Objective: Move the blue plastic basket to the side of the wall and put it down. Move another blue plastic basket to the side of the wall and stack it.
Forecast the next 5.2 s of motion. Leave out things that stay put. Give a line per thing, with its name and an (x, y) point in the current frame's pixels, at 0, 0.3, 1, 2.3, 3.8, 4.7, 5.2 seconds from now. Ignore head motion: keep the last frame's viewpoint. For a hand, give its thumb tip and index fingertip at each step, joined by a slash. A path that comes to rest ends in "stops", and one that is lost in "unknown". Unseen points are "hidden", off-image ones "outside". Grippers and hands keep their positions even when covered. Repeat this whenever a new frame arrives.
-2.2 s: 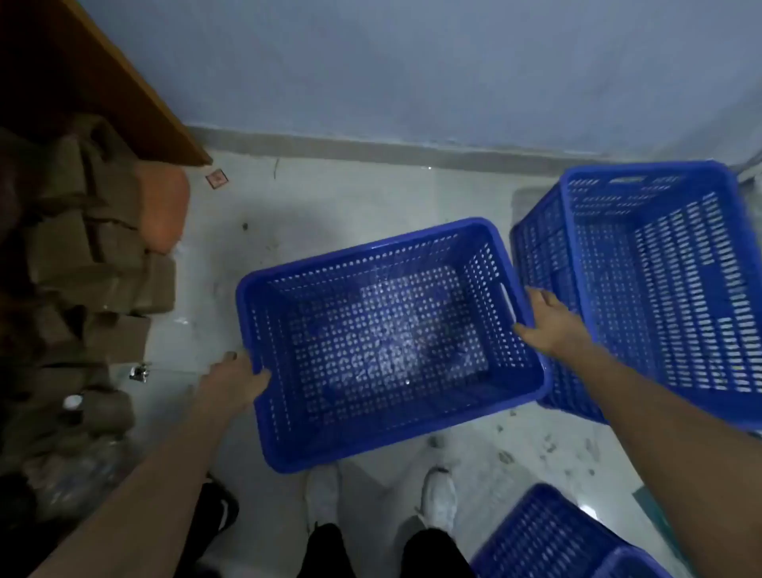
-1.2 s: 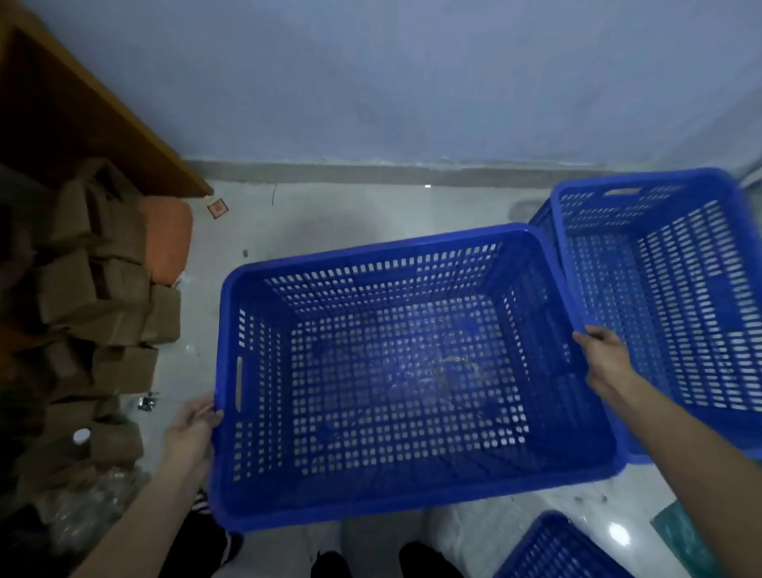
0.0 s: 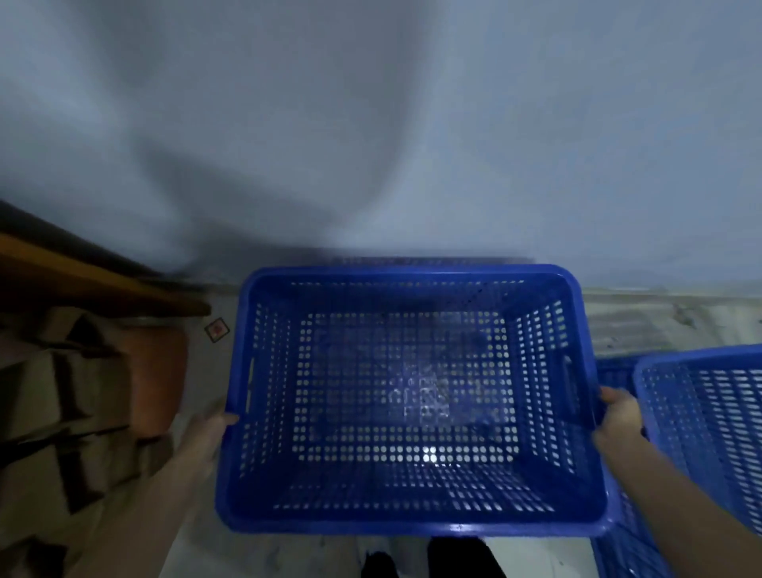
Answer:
dark blue perforated plastic basket: (411, 397) (412, 375) (416, 367) (273, 310) (273, 310) (273, 310) hidden
lighter blue perforated plastic basket: (702, 447) (702, 447) (702, 447) (702, 447) outside (668, 494) (468, 431)
left hand: (238, 417)/(245, 402) (268, 398)/(271, 383) (297, 386)/(299, 374) (757, 541)/(759, 538) outside unknown
right hand: (602, 397)/(587, 387) (577, 380)/(561, 368) (564, 364)/(547, 372) outside outside outside (703, 283)/(667, 238)

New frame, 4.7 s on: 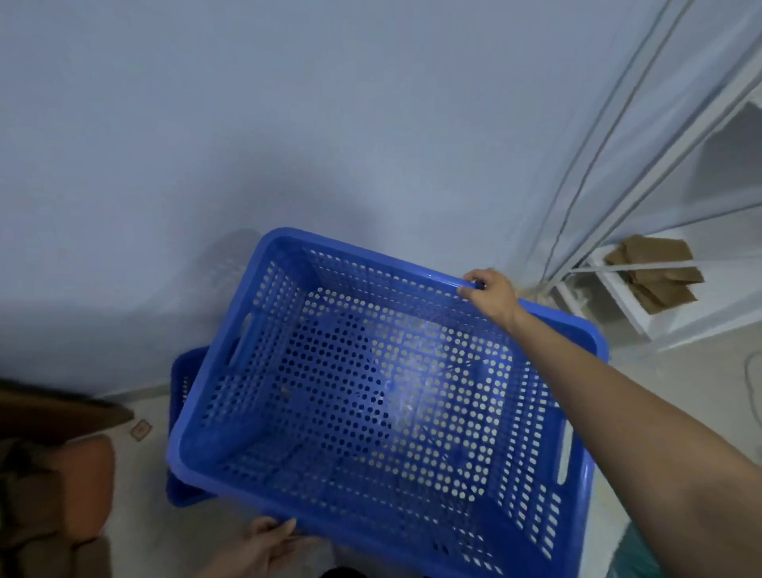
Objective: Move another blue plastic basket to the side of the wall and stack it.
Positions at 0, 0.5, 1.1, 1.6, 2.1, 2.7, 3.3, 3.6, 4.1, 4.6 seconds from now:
lighter blue perforated plastic basket: (387, 411) (282, 419) (256, 396) (254, 385) (251, 378) stops
right hand: (457, 292)/(458, 288) (302, 304)/(298, 290) (266, 291)/(261, 278) (311, 309)/(313, 284) (379, 383)/(386, 371) (375, 380)/(385, 369) (374, 376)/(384, 365) (374, 381)/(385, 365) (382, 420)/(392, 406) (382, 413)/(388, 403)

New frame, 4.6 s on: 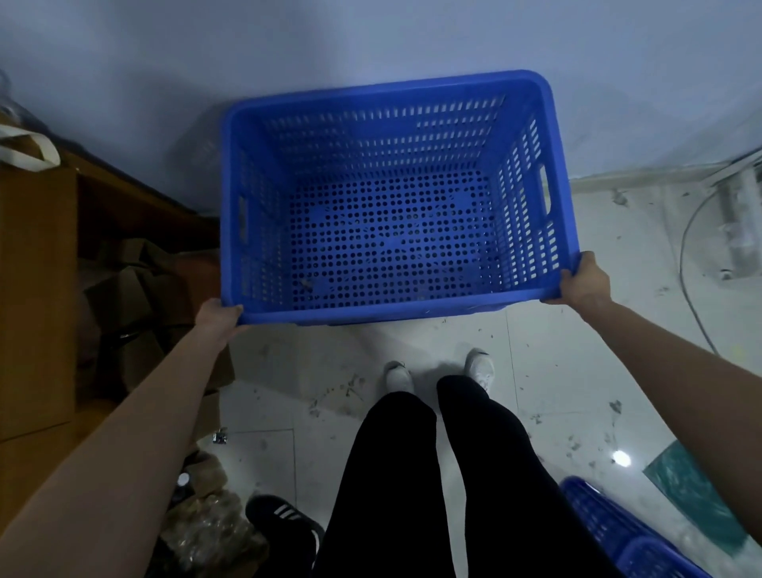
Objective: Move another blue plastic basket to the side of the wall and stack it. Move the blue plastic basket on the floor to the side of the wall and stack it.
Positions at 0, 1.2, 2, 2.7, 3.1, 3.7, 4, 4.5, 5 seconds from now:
left hand: (239, 308)/(231, 305) (241, 197)/(233, 202) (248, 149)/(223, 123) (372, 291)/(365, 303) (287, 295)/(286, 298) (318, 265)/(303, 269) (428, 202)/(404, 195) (722, 405)/(677, 386) outside
right hand: (569, 275)/(573, 266) (547, 161)/(563, 162) (529, 122)/(553, 99) (415, 280)/(425, 305) (509, 270)/(519, 285) (514, 270)/(522, 273) (615, 325)/(623, 308) outside outside

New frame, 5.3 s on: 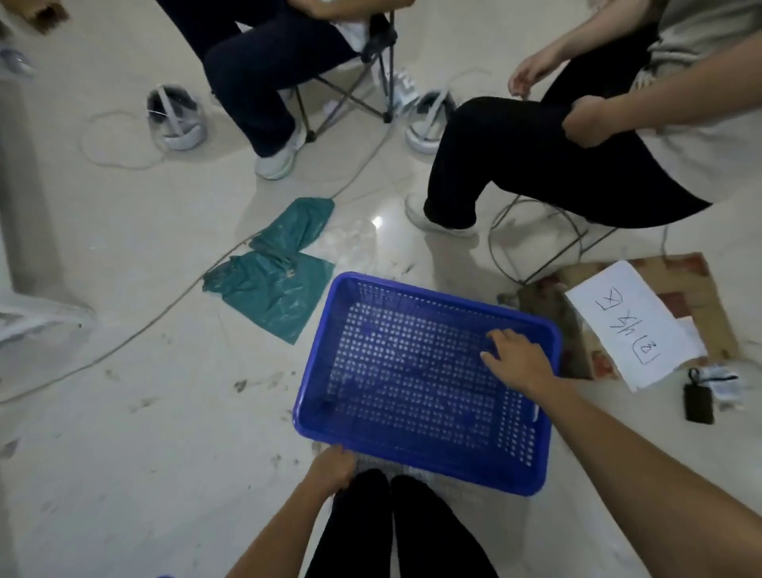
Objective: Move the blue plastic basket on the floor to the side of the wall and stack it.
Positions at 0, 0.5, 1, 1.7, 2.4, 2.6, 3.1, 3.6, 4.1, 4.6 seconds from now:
blue perforated plastic basket: (426, 381) (420, 370) (415, 356) (292, 477) hidden hidden hidden hidden hidden hidden
left hand: (352, 452)/(356, 463) (376, 449)/(380, 454) (373, 453)/(375, 450) outside unknown
right hand: (482, 350)/(491, 335) (456, 315)/(459, 294) (463, 275)/(454, 268) (268, 244)/(231, 229) unknown

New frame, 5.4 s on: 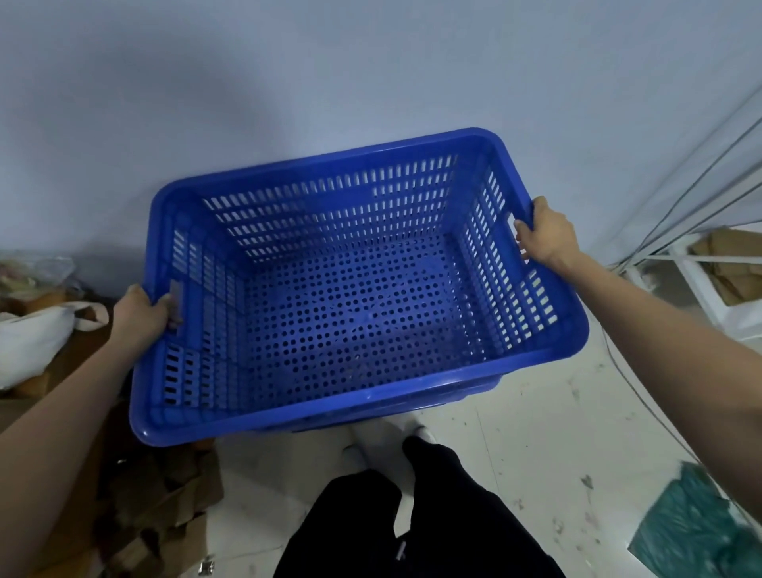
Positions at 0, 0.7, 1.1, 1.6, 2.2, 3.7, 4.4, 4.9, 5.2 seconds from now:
left hand: (171, 296)/(160, 304) (163, 295)/(150, 300) (274, 324)/(255, 313) (330, 371)/(311, 402) (221, 393)/(205, 413) (198, 215)/(163, 197) (284, 224)/(240, 188) (213, 254)/(188, 199) (172, 348)/(131, 302)
right hand: (518, 222)/(532, 220) (512, 229)/(528, 228) (393, 313)/(407, 305) (352, 360)/(381, 382) (490, 336)/(515, 352) (450, 170)/(470, 141) (400, 192)/(418, 144) (467, 209)/(481, 163) (518, 284)/(540, 237)

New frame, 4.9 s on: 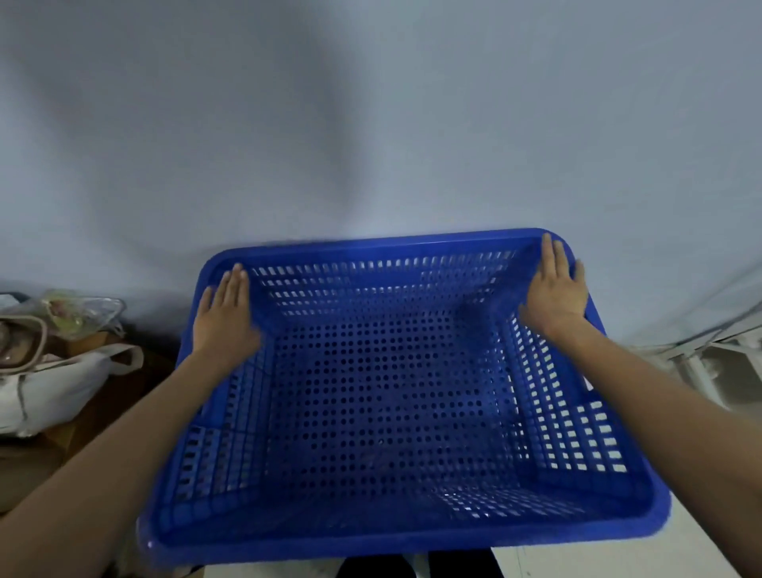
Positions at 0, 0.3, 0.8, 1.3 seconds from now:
left hand: (255, 326)/(239, 270) (201, 433)/(168, 380) (201, 470)/(164, 419) (339, 496)/(327, 469)
right hand: (527, 303)/(547, 256) (587, 405)/(617, 354) (598, 438)/(636, 402) (452, 480)/(468, 492)

